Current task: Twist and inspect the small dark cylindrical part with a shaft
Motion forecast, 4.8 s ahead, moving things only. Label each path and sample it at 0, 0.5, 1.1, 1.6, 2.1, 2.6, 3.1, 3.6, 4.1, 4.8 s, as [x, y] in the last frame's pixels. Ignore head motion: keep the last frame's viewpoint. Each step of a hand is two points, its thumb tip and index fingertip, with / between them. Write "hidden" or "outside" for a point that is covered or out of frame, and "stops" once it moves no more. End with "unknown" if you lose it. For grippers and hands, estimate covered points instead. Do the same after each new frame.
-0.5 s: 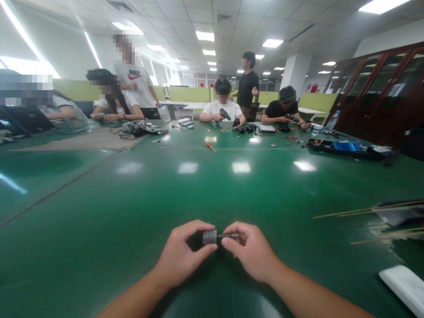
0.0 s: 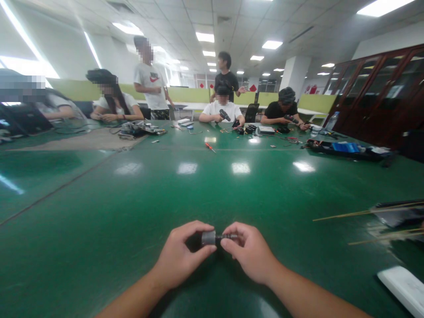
dark cylindrical part with grey collar and shaft: [211, 238] [210, 237] [210, 236] [210, 235] [208, 234] [208, 234] [208, 232] [207, 232] [207, 232] [203, 226]
left hand: [214, 245]/[214, 233] [213, 243]/[213, 232] [212, 242]/[212, 231] [212, 242]/[212, 230] [212, 241]/[211, 230] [211, 241]/[210, 228] [210, 239]/[209, 226] [210, 239]/[209, 226] [210, 238]/[208, 225] [207, 232]/[203, 222]
right hand: [222, 243]/[222, 242] [223, 241]/[223, 241] [223, 239]/[224, 239] [224, 237]/[224, 237] [225, 236]/[225, 235] [226, 235]/[226, 234] [226, 231]/[229, 232] [229, 230]/[230, 232] [231, 229]/[232, 230] [239, 218]/[238, 225]

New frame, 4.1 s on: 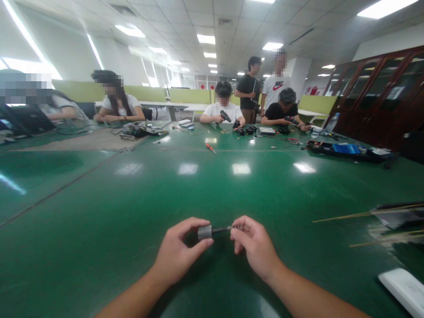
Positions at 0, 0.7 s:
right hand: [231, 230]/[232, 231] [239, 219]/[238, 226]

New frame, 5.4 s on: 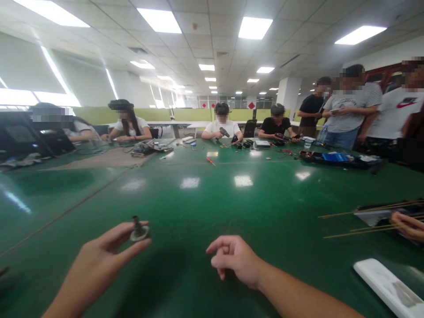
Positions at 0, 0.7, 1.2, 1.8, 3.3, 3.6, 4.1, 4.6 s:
dark cylindrical part with grey collar and shaft: [138, 231] [213, 238] stops
left hand: [151, 237]/[147, 225] [215, 243]/[216, 234] [217, 244]/[219, 233] stops
right hand: [210, 264]/[208, 255] [231, 249]/[223, 227] [227, 246]/[221, 236] [222, 244]/[220, 241] [222, 241]/[222, 242] stops

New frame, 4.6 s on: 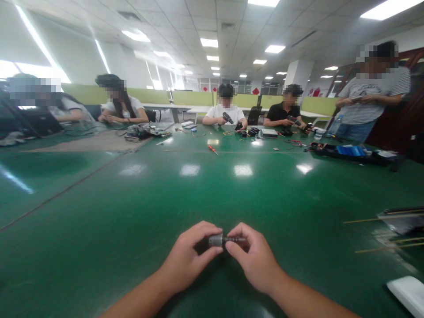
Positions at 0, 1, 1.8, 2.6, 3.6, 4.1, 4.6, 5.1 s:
left hand: [220, 247]/[223, 235] [219, 247]/[222, 234] [218, 243]/[220, 232] [217, 241]/[219, 231] [216, 241]/[218, 229] stops
right hand: [228, 245]/[229, 246] [230, 243]/[231, 245] [230, 240]/[233, 240] [231, 236]/[234, 236] [234, 235]/[236, 234] stops

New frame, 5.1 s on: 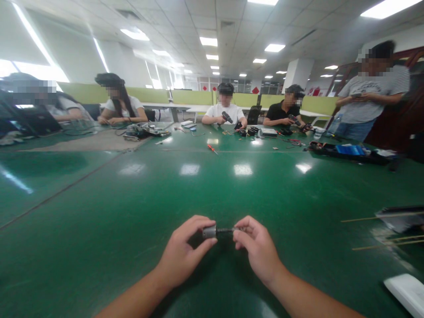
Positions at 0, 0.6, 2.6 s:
left hand: [213, 238]/[215, 227] [213, 237]/[215, 227] [179, 282]/[187, 262]
right hand: [233, 231]/[236, 231] [235, 230]/[237, 230] [215, 266]/[212, 225]

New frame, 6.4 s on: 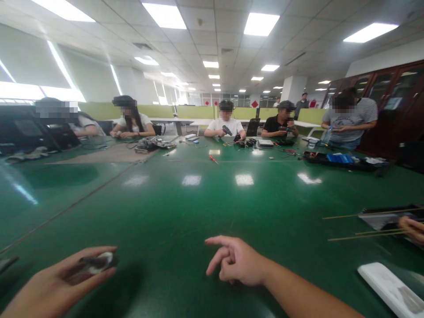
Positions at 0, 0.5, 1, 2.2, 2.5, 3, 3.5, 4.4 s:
dark cylindrical part with grey collar and shaft: hidden [212, 232] [215, 241] stops
right hand: [220, 281]/[204, 244] [235, 245]/[228, 218] [229, 251]/[221, 236] [225, 246]/[221, 243] stops

